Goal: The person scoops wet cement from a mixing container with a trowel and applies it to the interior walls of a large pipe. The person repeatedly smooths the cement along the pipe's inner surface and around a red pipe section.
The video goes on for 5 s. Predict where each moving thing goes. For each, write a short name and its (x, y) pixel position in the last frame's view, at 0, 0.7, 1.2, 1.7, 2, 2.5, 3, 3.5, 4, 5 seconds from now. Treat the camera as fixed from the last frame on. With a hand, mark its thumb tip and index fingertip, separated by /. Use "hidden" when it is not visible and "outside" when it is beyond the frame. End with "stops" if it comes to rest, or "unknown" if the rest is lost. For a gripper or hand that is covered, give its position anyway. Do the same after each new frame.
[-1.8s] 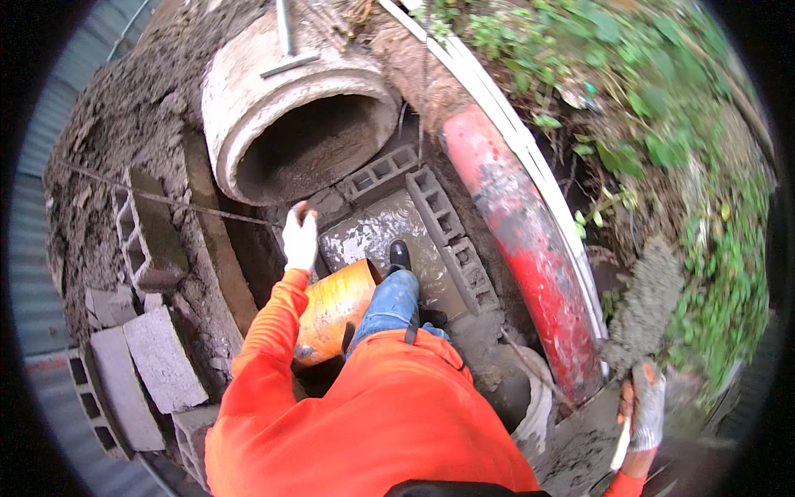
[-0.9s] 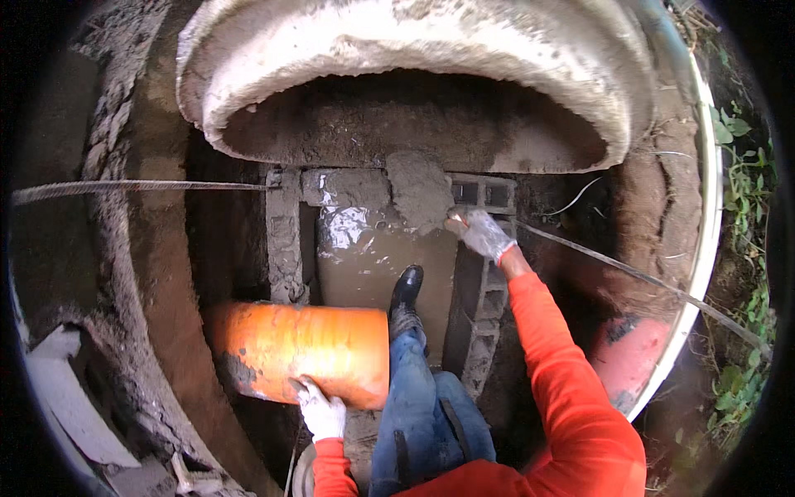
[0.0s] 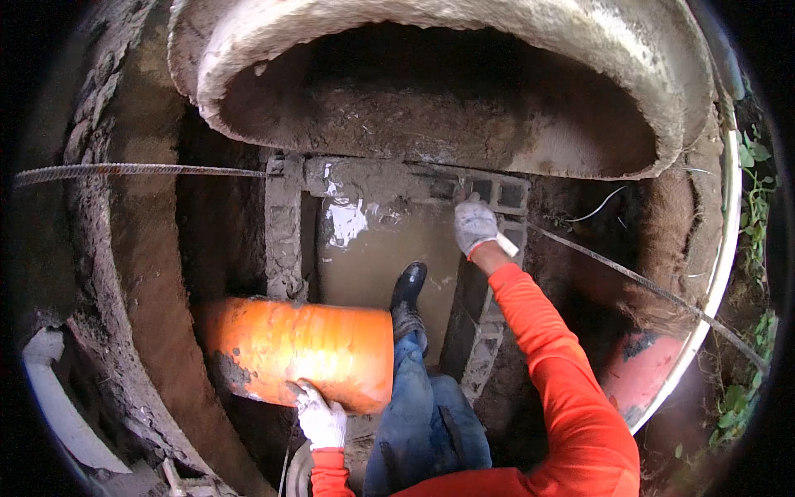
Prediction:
pointed steel trowel with a pale wooden handle: (450, 184) (438, 203) (399, 200) (401, 203) (421, 206) (469, 235) (554, 410) outside outside outside
left hand: (331, 404)/(298, 382) (331, 403)/(301, 382) (327, 406)/(296, 383) (326, 405)/(296, 380) (328, 405)/(298, 380) (324, 403)/(298, 377) (333, 365)/(320, 352) outside/(545, 495) outside outside
right hand: (467, 215)/(465, 194) (452, 231)/(444, 239) (408, 231)/(402, 236) (403, 229)/(401, 235) (421, 239)/(426, 241) (465, 267)/(458, 276) (532, 463)/(536, 457) outside outside outside

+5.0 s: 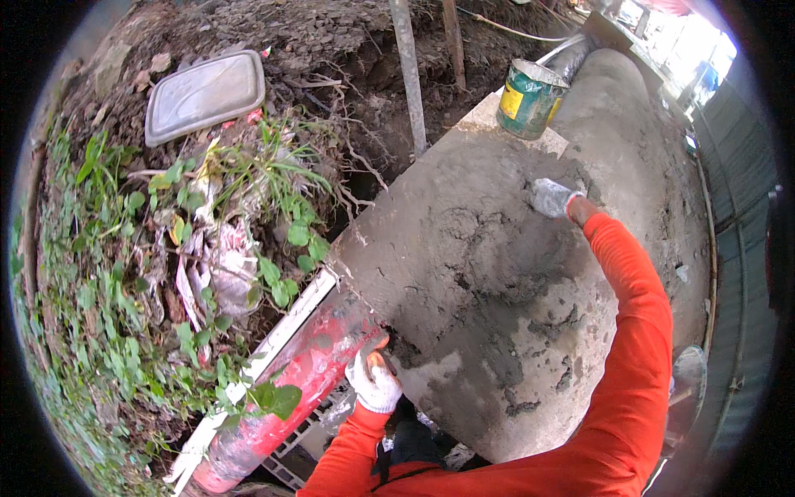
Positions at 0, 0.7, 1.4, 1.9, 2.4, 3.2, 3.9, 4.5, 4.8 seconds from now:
pointed steel trowel with a pale wooden handle: (517, 193) (526, 237) (473, 124) (187, 418) outside (281, 487) (289, 483) (301, 484) (337, 490)
left hand: (380, 356)/(374, 344) (375, 338)/(376, 326) (356, 432)/(309, 417) outside (408, 492)/outside outside stops
right hand: (536, 208)/(536, 202) (542, 237)/(548, 250) (574, 174)/(562, 159) (213, 437)/(233, 429) (269, 494)/(272, 490) (288, 475)/(284, 474) (288, 476)/(296, 475) (316, 485)/(319, 483) (337, 481)/(341, 482)

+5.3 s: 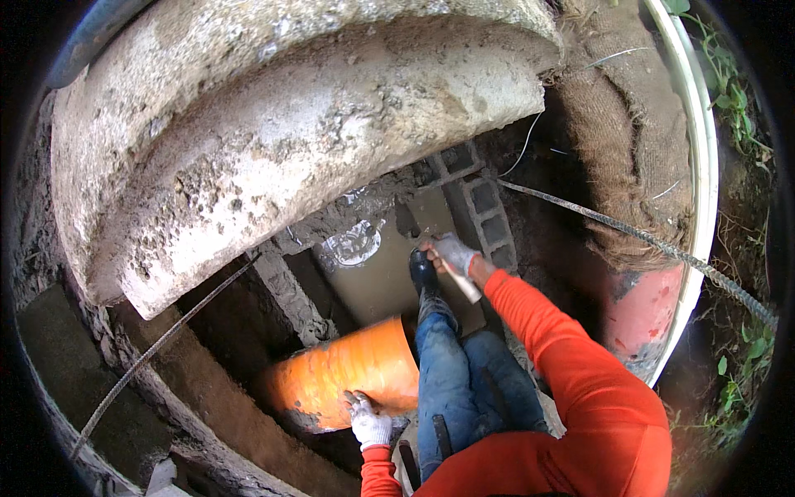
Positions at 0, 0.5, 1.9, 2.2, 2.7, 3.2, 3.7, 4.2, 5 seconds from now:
pointed steel trowel with a pale wooden handle: (406, 220) (381, 216) (413, 204) (409, 205) (498, 331) (640, 478) outside (561, 492) outside
left hand: (379, 414)/(355, 394) (378, 417)/(353, 398) (380, 416)/(353, 396) (378, 412)/(353, 392) (366, 378)/(355, 364) (586, 418)/(596, 406) (596, 496)/(617, 486) (588, 485)/(594, 477) outside/(598, 488)
right hand: (423, 243)/(420, 250) (390, 220)/(380, 230) (432, 227)/(431, 232) (417, 229)/(416, 237) (512, 374)/(515, 383) outside outside (558, 493)/(554, 495) outside

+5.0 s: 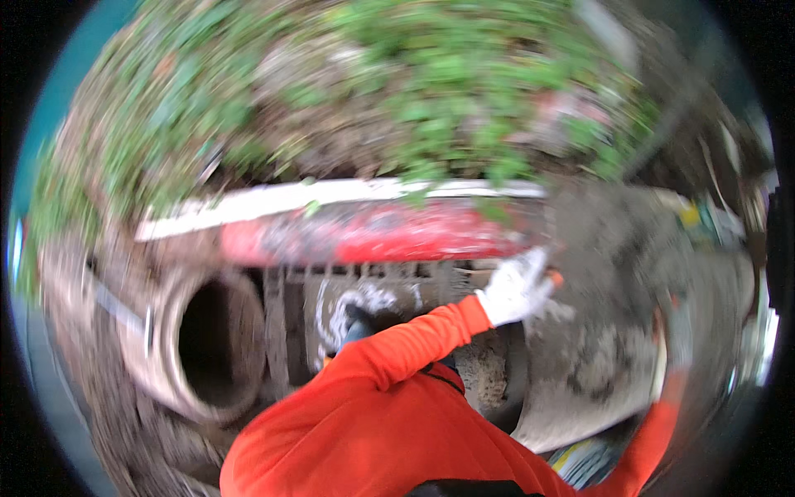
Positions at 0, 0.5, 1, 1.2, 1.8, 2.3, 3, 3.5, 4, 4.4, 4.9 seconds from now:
pointed steel trowel with a pale wooden handle: (655, 280) (604, 217) (317, 254) (274, 285) (281, 294) (275, 293) (288, 297) (284, 320) (296, 294) (278, 298) (284, 296)
left hand: (546, 284)/(544, 253) (320, 333)/(306, 324) (343, 400)/(343, 406) (347, 401)/(349, 407) (378, 399)/(370, 406) (379, 397)/(368, 404) (378, 399)/(369, 405) (386, 403)/(372, 410) (380, 403)/(366, 409) stops
right hand: (658, 304)/(657, 298) (631, 286)/(626, 279) (353, 302)/(359, 299) (296, 311)/(306, 310) (294, 302)/(300, 302) (283, 290)/(290, 291) (297, 303)/(302, 302) (294, 319)/(295, 322) (306, 291)/(310, 292) (288, 295)/(294, 301) (291, 299)/(296, 305)

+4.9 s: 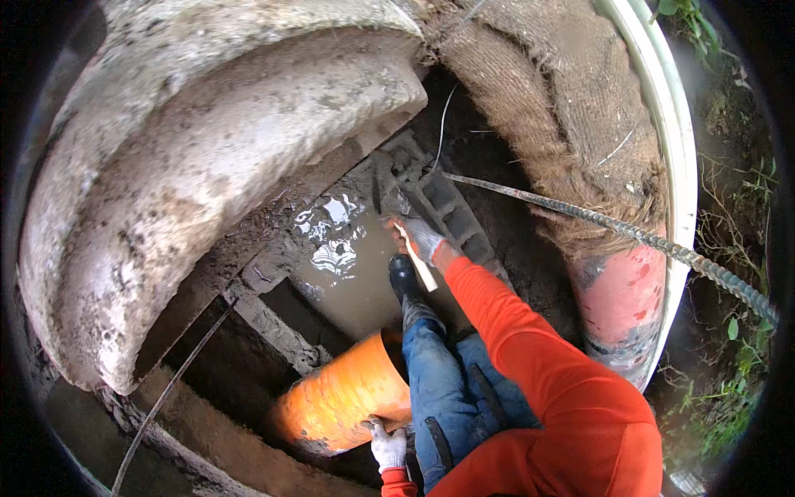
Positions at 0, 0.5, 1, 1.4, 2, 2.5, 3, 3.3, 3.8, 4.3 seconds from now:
pointed steel trowel with a pale wooden handle: (386, 196) (445, 195) (421, 195) (436, 325) (654, 479) outside (588, 491) (576, 492) (588, 481) (612, 452)
left hand: (400, 429)/(369, 416) (401, 429)/(369, 414) (399, 425)/(368, 411) (391, 413)/(364, 400) (535, 410)/(538, 399) (606, 465)/(625, 453) (617, 441)/(617, 434) (621, 444)/(617, 440) (618, 440)/(617, 437) (618, 439)/(621, 434)
right hand: (395, 215)/(390, 227) (441, 220)/(445, 227) (439, 208)/(430, 223) (466, 344)/(465, 357) outside outside outside outside (578, 496)/(577, 495) (603, 462)/(601, 462)

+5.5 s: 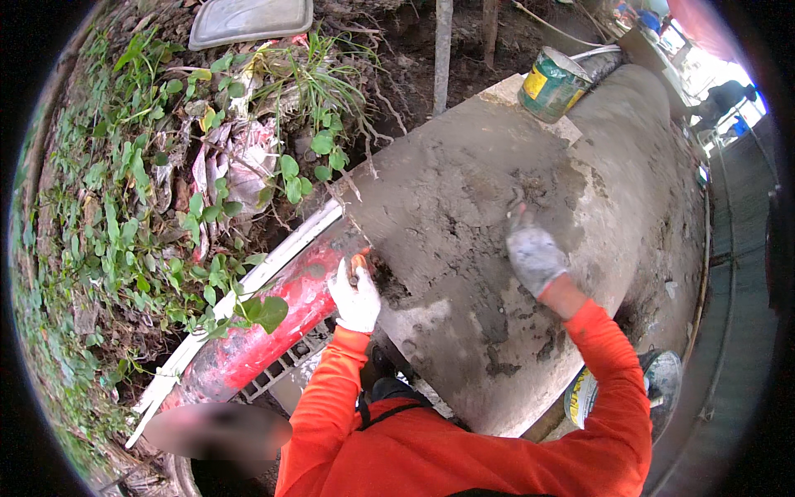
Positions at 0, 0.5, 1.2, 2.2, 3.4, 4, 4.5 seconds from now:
pointed steel trowel with a pale wooden handle: (512, 193) (490, 186) (473, 228) (454, 195) (244, 426) (245, 407) (245, 399)
left hand: (361, 266)/(347, 259) (365, 272)/(359, 261) (400, 294)/(388, 280) (353, 345)/(318, 323) (342, 451)/(344, 461) stops
right hand: (527, 229)/(523, 203) (495, 246)/(491, 221) (480, 249)/(482, 251) (539, 264)/(518, 228) (252, 420)/(257, 418) (247, 396)/(255, 400) (257, 394)/(249, 392)

